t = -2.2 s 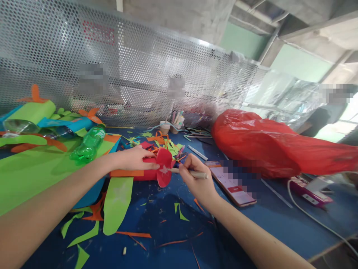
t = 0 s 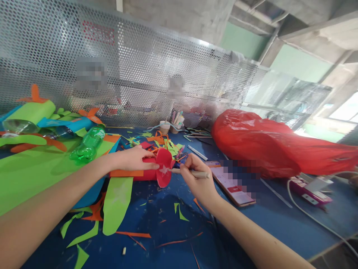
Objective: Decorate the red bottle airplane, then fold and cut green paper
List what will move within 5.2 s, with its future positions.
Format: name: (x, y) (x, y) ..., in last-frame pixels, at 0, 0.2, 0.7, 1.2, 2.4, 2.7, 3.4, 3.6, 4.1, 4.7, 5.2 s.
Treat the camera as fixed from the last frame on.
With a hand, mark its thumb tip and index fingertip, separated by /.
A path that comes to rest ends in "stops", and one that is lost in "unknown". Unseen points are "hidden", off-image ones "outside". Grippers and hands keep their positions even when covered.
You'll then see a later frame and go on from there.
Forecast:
silver marker pen: (190, 172) (191, 172) (189, 173) (190, 173) (189, 173) (189, 173) (188, 175) (186, 176) stops

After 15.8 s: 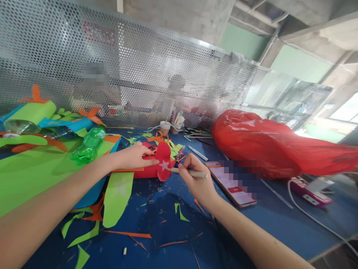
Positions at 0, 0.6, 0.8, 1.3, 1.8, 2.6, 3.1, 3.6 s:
red bottle airplane with green wings: (135, 170) (132, 177) (136, 168) (146, 146) (152, 150) (158, 150) (156, 161) (160, 163)
silver marker pen: (187, 173) (204, 157) (205, 158) (182, 152) (188, 163) (201, 156) (198, 158) (199, 180)
left hand: (160, 162)/(153, 163) (160, 182)/(159, 157) (163, 164)/(159, 151) (141, 119)/(143, 127) (144, 128)/(142, 132) unknown
right hand: (179, 166)/(187, 172) (199, 146)/(198, 151) (200, 145)/(196, 151) (182, 150)/(180, 158) (170, 166)/(183, 159) (189, 148)/(196, 152) (187, 151)/(193, 153) (185, 167)/(178, 168)

